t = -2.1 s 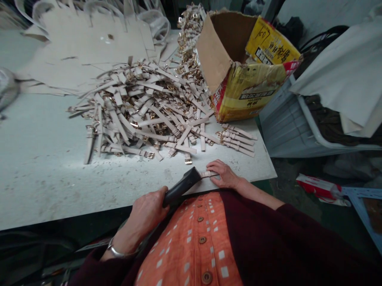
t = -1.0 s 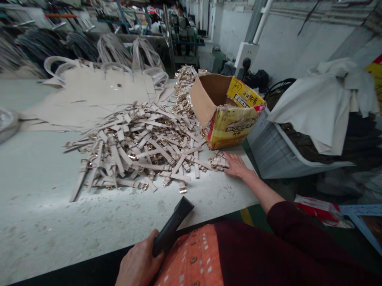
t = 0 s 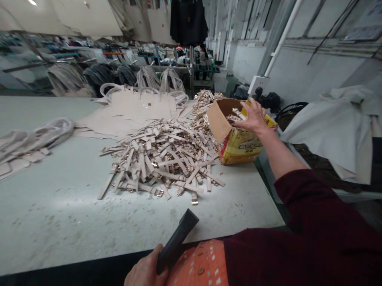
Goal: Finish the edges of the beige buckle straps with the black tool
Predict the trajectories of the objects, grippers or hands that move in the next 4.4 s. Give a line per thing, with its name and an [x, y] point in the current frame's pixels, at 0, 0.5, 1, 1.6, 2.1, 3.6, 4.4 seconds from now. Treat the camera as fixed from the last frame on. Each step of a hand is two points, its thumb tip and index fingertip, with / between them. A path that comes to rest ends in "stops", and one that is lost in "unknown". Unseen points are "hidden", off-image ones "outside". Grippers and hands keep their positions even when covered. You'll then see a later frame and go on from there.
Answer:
black handheld tool: [178, 238] [172, 242] [170, 241] [190, 232] [199, 226] [184, 238] [186, 233]
bunch of beige buckle straps: [238, 117] [243, 123] stops
beige buckle strap: hidden hidden [199, 204] [211, 216] [212, 213] [206, 220] [206, 220]
left hand: [159, 267]/[165, 257] [155, 273]/[161, 265] [153, 271]/[157, 263] [175, 254]/[173, 247] [192, 246]/[185, 240] [166, 263]/[168, 251] [167, 257]/[170, 248]
right hand: [236, 121]/[240, 105] [184, 189]/[185, 184] [202, 206]/[200, 203] [212, 218]/[207, 216] [218, 216]/[209, 208] [209, 220]/[207, 220] [207, 218]/[207, 219]

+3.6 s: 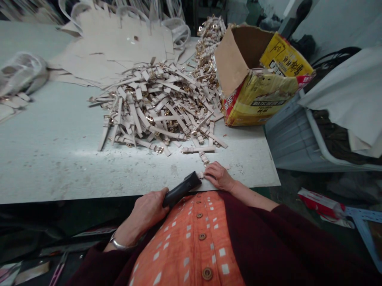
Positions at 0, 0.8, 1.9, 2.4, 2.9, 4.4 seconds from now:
black handheld tool: [181, 189] [184, 185] [182, 185] [182, 184] [184, 186] [174, 179]
beige buckle strap: [204, 176] [203, 176] [203, 175] [204, 175] [208, 174] [234, 159]
left hand: [165, 206]/[167, 198] [166, 202]/[169, 195] [165, 203]/[168, 196] [166, 202]/[168, 195] [165, 202]/[169, 194] [159, 197]/[160, 192]
right hand: [206, 177]/[205, 177] [205, 175]/[204, 176] [208, 177]/[204, 174] [210, 176]/[204, 174] [213, 177]/[210, 172] [239, 162]/[236, 156]

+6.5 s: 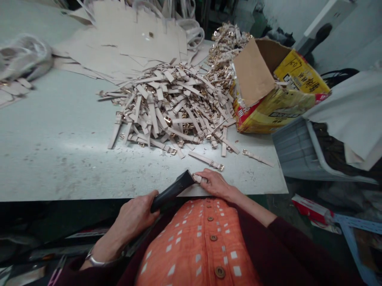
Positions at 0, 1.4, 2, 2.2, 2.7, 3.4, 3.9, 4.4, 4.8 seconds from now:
black handheld tool: [173, 190] [188, 186] [187, 184] [187, 184] [192, 184] [204, 186] [203, 187] [191, 186] [192, 184]
beige buckle strap: [201, 180] [213, 178] [212, 179] [212, 178] [214, 179] [219, 180] [219, 179] [216, 179] [224, 176]
left hand: [154, 210]/[157, 202] [169, 202]/[172, 194] [169, 199]/[172, 191] [168, 200]/[171, 192] [174, 198]/[177, 191] [186, 199]/[188, 192] [184, 199]/[186, 193] [174, 200]/[175, 193] [177, 200]/[177, 193]
right hand: [203, 183]/[196, 178] [211, 175]/[211, 178] [214, 181]/[209, 179] [215, 181]/[211, 178] [214, 182]/[211, 176] [222, 185]/[215, 168] [223, 185]/[215, 169] [217, 185]/[214, 170] [229, 179]/[226, 168]

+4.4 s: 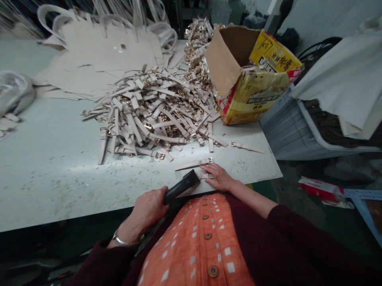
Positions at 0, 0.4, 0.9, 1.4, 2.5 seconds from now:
black handheld tool: [181, 187] [182, 185] [174, 189] [170, 191] [183, 182]
beige buckle strap: [205, 176] [213, 171] [228, 146] [243, 149] [243, 149]
beige buckle strap: [194, 164] [194, 164] [194, 164] [199, 161] [209, 167]
left hand: [164, 203]/[166, 195] [168, 203]/[169, 196] [161, 210]/[162, 203] [156, 213]/[157, 205] [168, 201]/[170, 193]
right hand: [208, 181]/[201, 167] [217, 173]/[212, 163] [227, 156]/[223, 149] [192, 174]/[193, 170] [206, 170]/[202, 165]

